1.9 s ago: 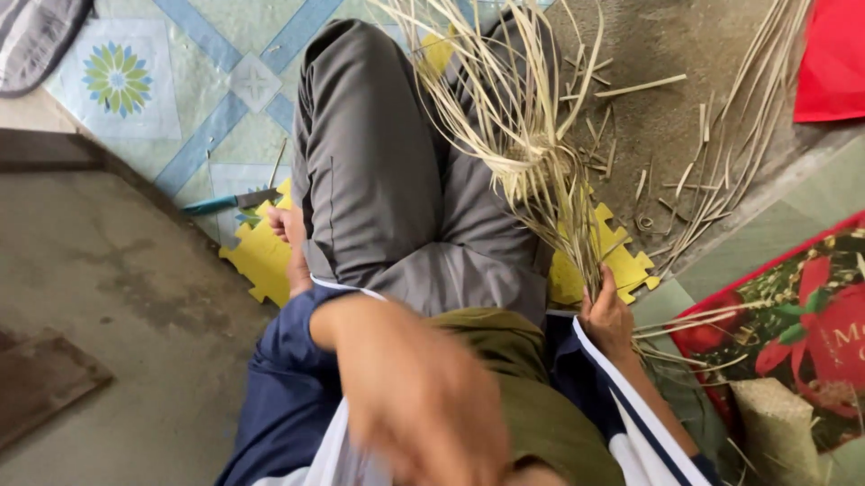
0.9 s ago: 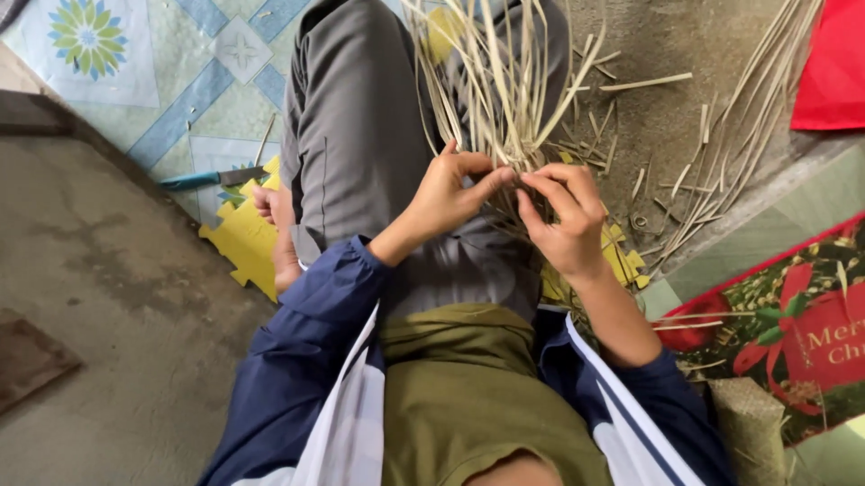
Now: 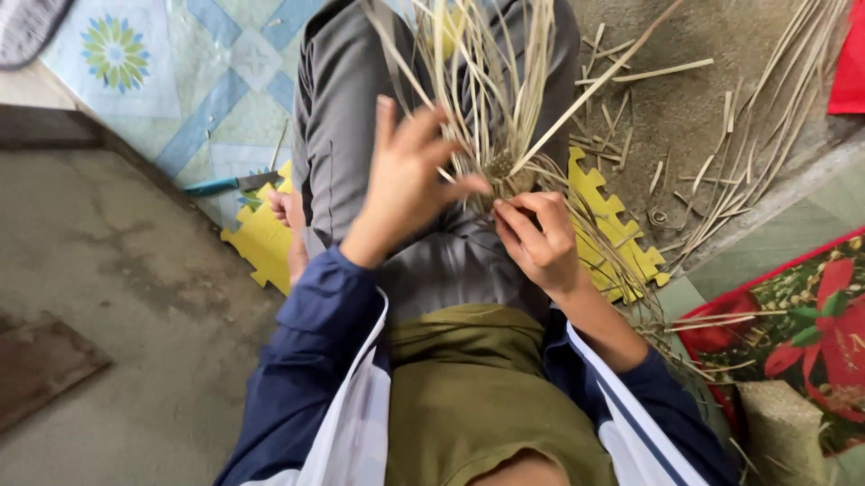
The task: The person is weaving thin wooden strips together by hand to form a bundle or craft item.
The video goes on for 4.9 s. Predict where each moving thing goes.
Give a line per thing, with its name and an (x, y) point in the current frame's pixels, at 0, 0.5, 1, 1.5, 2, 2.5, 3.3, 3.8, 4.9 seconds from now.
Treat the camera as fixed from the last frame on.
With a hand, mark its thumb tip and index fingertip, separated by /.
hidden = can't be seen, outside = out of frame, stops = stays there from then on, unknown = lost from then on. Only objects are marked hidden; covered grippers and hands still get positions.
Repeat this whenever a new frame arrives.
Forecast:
partly woven bundle of pale strips: (503, 181) (514, 180) (512, 184) (510, 188) (513, 186) (512, 183) (515, 185) (511, 177) (523, 208)
left hand: (498, 195)/(471, 158) (502, 181)/(501, 169) (509, 189)/(516, 152) (509, 191)/(504, 180) (520, 181)/(517, 177) (501, 174)/(501, 173) (514, 189)/(508, 183) (303, 75)/(303, 73) (515, 222)/(511, 200)
right hand: (496, 208)/(497, 205) (496, 214)/(495, 208) (497, 211)/(508, 204) (507, 208)/(514, 201) (510, 202)/(519, 196) (520, 195)/(526, 196) (518, 196)/(530, 193) (520, 193)/(525, 192) (483, 246)/(543, 174)

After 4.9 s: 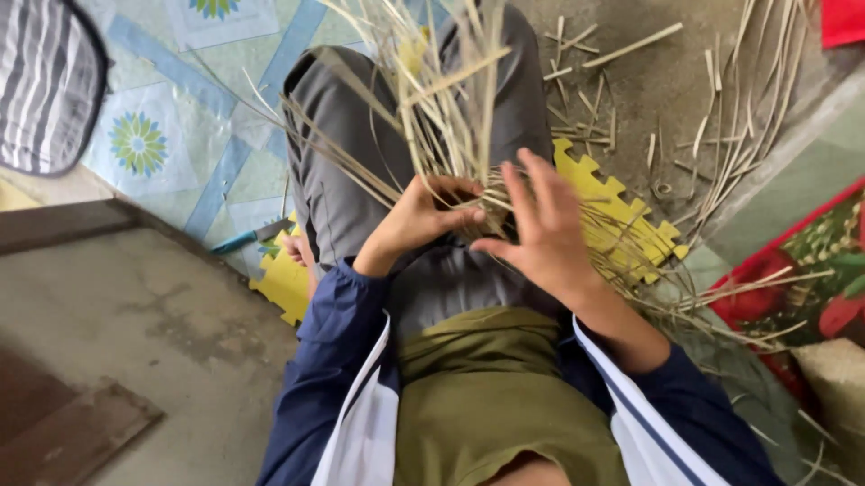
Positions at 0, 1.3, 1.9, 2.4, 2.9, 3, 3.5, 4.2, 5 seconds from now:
partly woven bundle of pale strips: (492, 205) (506, 191) (502, 202) (494, 207) (493, 209) (490, 212) (489, 215) (488, 208) (488, 206)
left hand: (485, 221)/(480, 199) (435, 185)/(381, 127) (488, 203)/(490, 201) (488, 208)/(489, 211) (486, 211)/(487, 205) (486, 210)/(484, 202) (492, 217)/(481, 211) (488, 203)/(488, 197) (479, 197)/(481, 197)
right hand: (461, 250)/(498, 169) (532, 224)/(538, 160) (511, 239)/(534, 206) (503, 215)/(497, 209) (503, 192)/(496, 195) (498, 198)/(488, 197) (463, 212)/(467, 202) (504, 212)/(496, 203) (496, 207)/(496, 199)

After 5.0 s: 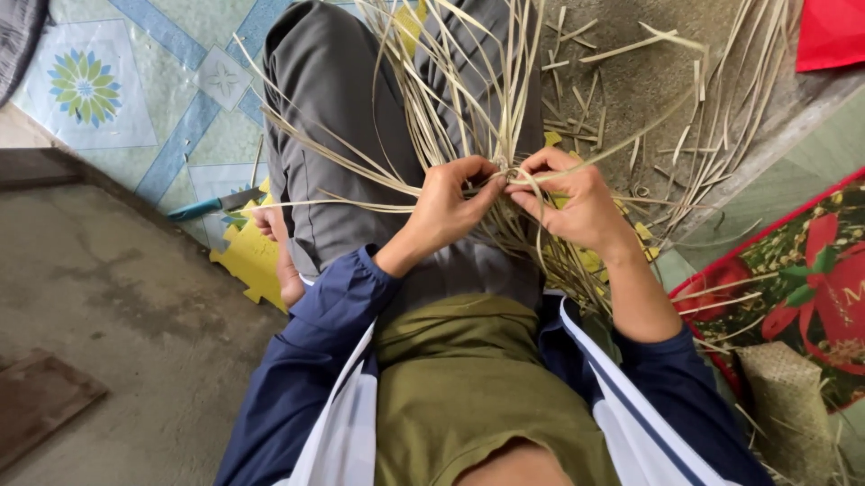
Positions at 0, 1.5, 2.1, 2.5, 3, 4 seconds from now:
left hand: (500, 182)/(501, 183) (438, 190)/(447, 184) (519, 169)/(519, 166) (515, 181)/(513, 180) (504, 188)/(503, 191) (508, 198)/(507, 203)
right hand: (514, 196)/(515, 187) (520, 173)/(517, 175) (533, 162)/(533, 162) (524, 168)/(526, 164) (514, 183)/(518, 190) (517, 199)/(517, 200)

